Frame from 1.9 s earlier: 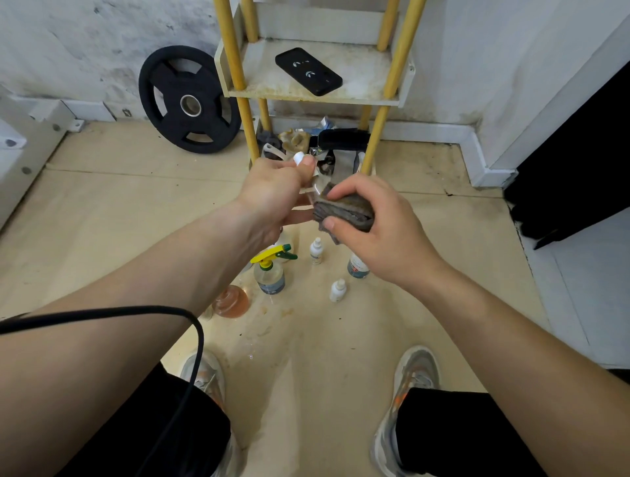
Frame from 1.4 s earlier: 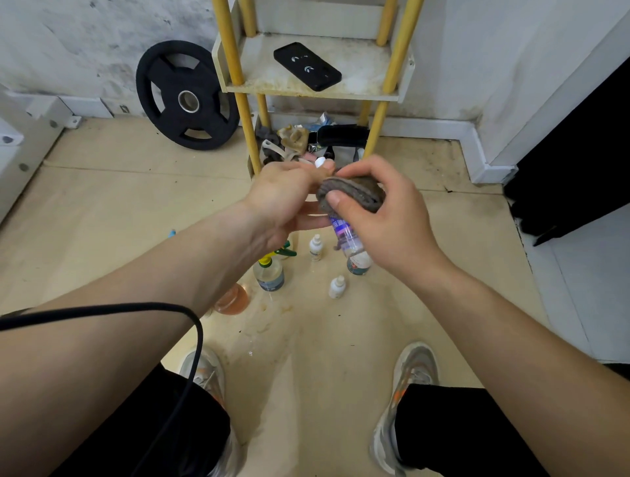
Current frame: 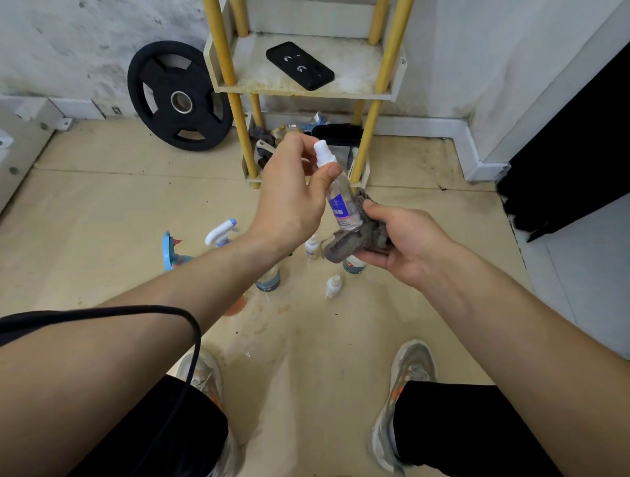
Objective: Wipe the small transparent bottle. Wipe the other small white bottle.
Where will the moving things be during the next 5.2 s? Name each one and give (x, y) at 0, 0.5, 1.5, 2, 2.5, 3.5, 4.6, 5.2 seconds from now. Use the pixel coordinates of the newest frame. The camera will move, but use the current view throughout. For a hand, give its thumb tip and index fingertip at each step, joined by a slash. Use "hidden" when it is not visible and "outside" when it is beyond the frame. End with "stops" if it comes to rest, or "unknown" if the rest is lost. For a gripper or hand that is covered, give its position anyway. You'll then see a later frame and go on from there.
small transparent bottle with purple label: (338, 194) (334, 196) (328, 198) (326, 215) (323, 239) hidden (359, 298) (359, 298)
gray cloth: (358, 234) (357, 237) (355, 237) (368, 179) (379, 188) (384, 299) (366, 267) (358, 256)
left hand: (335, 161)/(323, 153) (334, 164)/(322, 156) (328, 165)/(321, 159) (343, 185)/(325, 164) (345, 211)/(334, 188) (357, 306)/(356, 298) (323, 266)/(315, 260) (317, 244)/(306, 237)
right hand: (359, 204)/(353, 213) (357, 200)/(359, 203) (350, 197)/(350, 195) (370, 165)/(369, 146) (376, 174)/(388, 159) (375, 303)/(382, 291) (361, 272)/(365, 254) (353, 261)/(356, 246)

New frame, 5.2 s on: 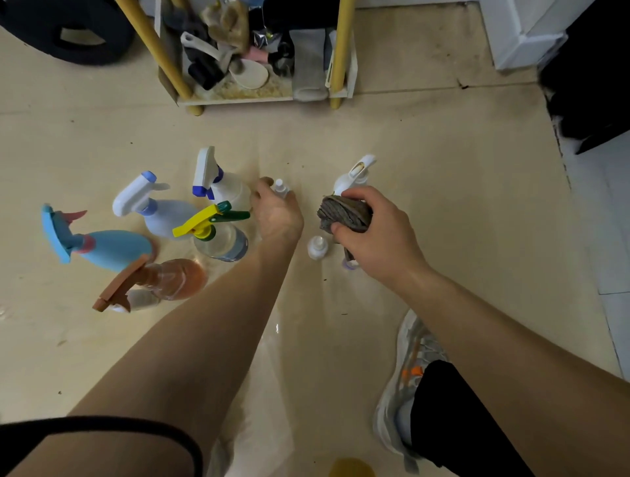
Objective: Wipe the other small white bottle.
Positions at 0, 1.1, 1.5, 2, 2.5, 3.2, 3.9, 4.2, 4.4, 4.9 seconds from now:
small white mist bottle: (282, 191) (215, 190) (6, 138) (158, 131) (116, 34) (117, 44) (130, 65) (83, 46) (107, 61) (87, 59)
gray cloth: (344, 214) (377, 160) (275, 58) (91, 57) (151, 103) (170, 108) (221, 118) (196, 116) (178, 82) (183, 121)
left hand: (288, 192)/(271, 184) (179, 116)/(163, 76) unknown
right hand: (337, 224)/(341, 199) (391, 65)/(351, 45) unknown

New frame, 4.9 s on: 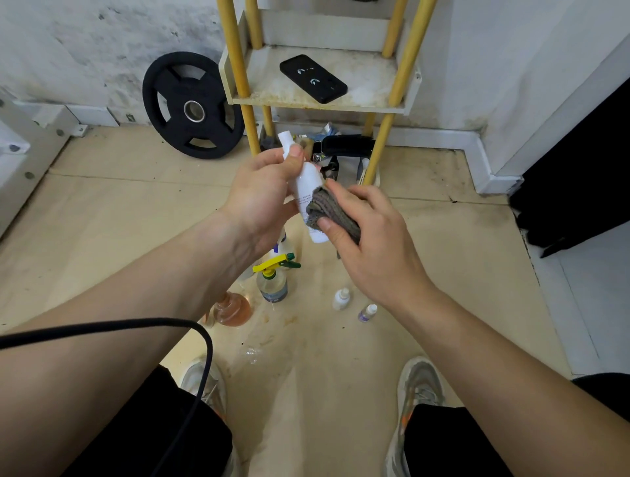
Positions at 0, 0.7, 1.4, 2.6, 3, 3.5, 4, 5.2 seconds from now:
small white mist bottle: (308, 193) (307, 197) (313, 186) (326, 202) (310, 188) (319, 196) (323, 202) (316, 195)
gray cloth: (333, 213) (331, 219) (340, 219) (344, 198) (335, 209) (350, 206) (348, 205) (371, 189)
left hand: (301, 150)/(312, 163) (293, 161)/(313, 172) (294, 148)/(311, 153) (308, 165)/(321, 166) (293, 155)/(308, 158) (300, 159)/(316, 156) (307, 166)/(319, 167) (333, 215)/(327, 177)
right hand: (327, 218)/(332, 178) (324, 226)/(327, 200) (327, 227)/(336, 204) (342, 200)/(339, 171) (334, 218)/(331, 184) (344, 201)/(339, 174) (345, 200)/(342, 173) (357, 184)/(364, 152)

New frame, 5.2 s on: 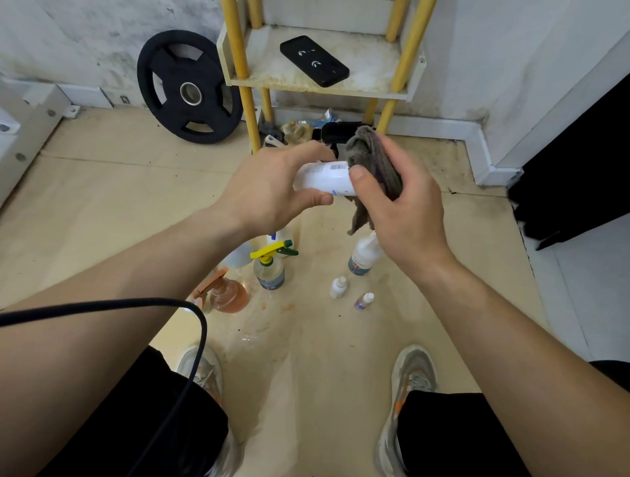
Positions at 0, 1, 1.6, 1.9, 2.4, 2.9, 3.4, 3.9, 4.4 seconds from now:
small white mist bottle: (317, 179) (336, 203) (336, 185) (318, 168) (325, 178) (324, 174) (336, 186) (332, 191) (330, 191)
gray cloth: (373, 172) (361, 173) (371, 174) (347, 210) (357, 188) (348, 196) (362, 191) (359, 194) (357, 194)
left hand: (333, 199)/(329, 161) (348, 217)/(344, 196) (343, 187)/(344, 170) (329, 173)/(315, 134) (330, 173)/(319, 173) (322, 181)/(334, 171) (323, 174)/(340, 180) (328, 176)/(335, 176) (339, 173)/(345, 179)
right hand: (360, 166)/(367, 134) (360, 176)/(349, 149) (371, 169)/(370, 133) (352, 192)/(334, 173) (364, 174)/(363, 151) (349, 190)/(345, 159) (363, 174)/(345, 168) (358, 175)/(341, 179) (356, 174)/(342, 171)

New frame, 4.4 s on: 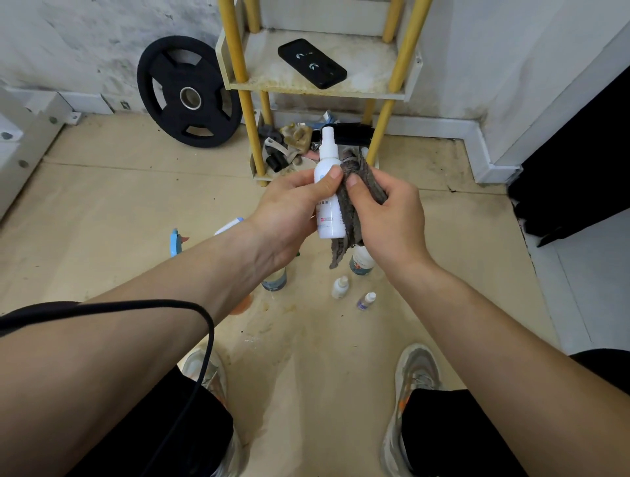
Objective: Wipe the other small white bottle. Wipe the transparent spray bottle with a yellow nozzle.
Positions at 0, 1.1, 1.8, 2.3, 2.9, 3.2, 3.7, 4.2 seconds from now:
small white mist bottle: (330, 191) (333, 224) (345, 261) (342, 262) hidden hidden hidden (338, 271)
transparent spray bottle with yellow nozzle: (275, 279) (275, 279) (275, 279) (275, 279) (275, 279) (274, 272) (274, 275) (301, 253)
gray cloth: (356, 194) (385, 256) (376, 277) (370, 277) (328, 278) (328, 282) (334, 273) (365, 215)
left hand: (338, 173)/(344, 179) (341, 215)/(334, 202) (346, 267)/(345, 256) (341, 271)/(335, 253) (277, 266)/(270, 260) (271, 260)/(264, 244) (262, 252)/(265, 251) (295, 186)/(292, 186)
right hand: (355, 174)/(341, 171) (384, 232)/(381, 247) (378, 267)/(376, 273) (370, 266)/(368, 274) (328, 263)/(326, 271) (327, 268)/(327, 275) (333, 256)/(331, 264) (371, 175)/(361, 185)

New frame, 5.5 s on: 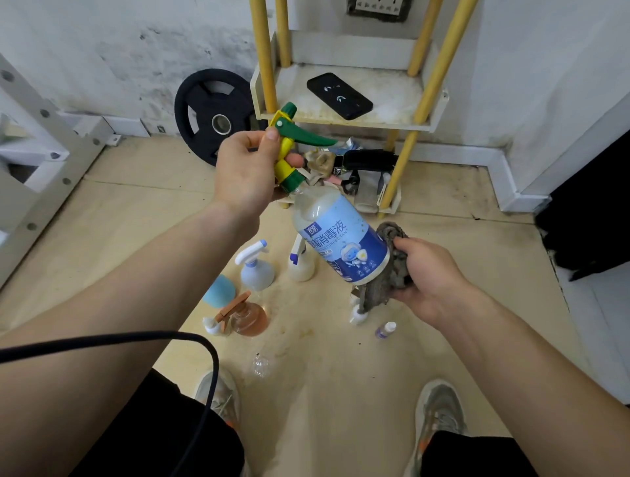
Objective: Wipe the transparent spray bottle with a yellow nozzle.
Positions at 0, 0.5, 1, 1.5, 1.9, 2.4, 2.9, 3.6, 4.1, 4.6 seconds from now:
transparent spray bottle with yellow nozzle: (333, 226) (340, 221) (322, 223) (336, 239) (316, 228) (331, 241) (343, 260) (323, 236) (327, 224) (321, 227)
gray cloth: (387, 270) (379, 273) (370, 258) (370, 206) (341, 254) (372, 242) (366, 237) (351, 257) (368, 256) (347, 241)
left hand: (275, 126)/(292, 146) (324, 169)/(325, 159) (315, 164)/(325, 168) (328, 173)/(334, 184) (309, 161)/(316, 180) (321, 172)/(325, 187) (338, 190)/(338, 204) (315, 169)/(311, 185) (314, 156)/(328, 167) (312, 160)/(324, 181)
right hand: (393, 247)/(380, 246) (383, 250)/(375, 249) (373, 232)/(366, 230) (372, 212)/(373, 180) (350, 271)/(341, 234) (369, 249)/(368, 215) (373, 248)/(369, 212) (339, 299)/(347, 236) (339, 293)/(362, 217) (353, 250)/(353, 210)

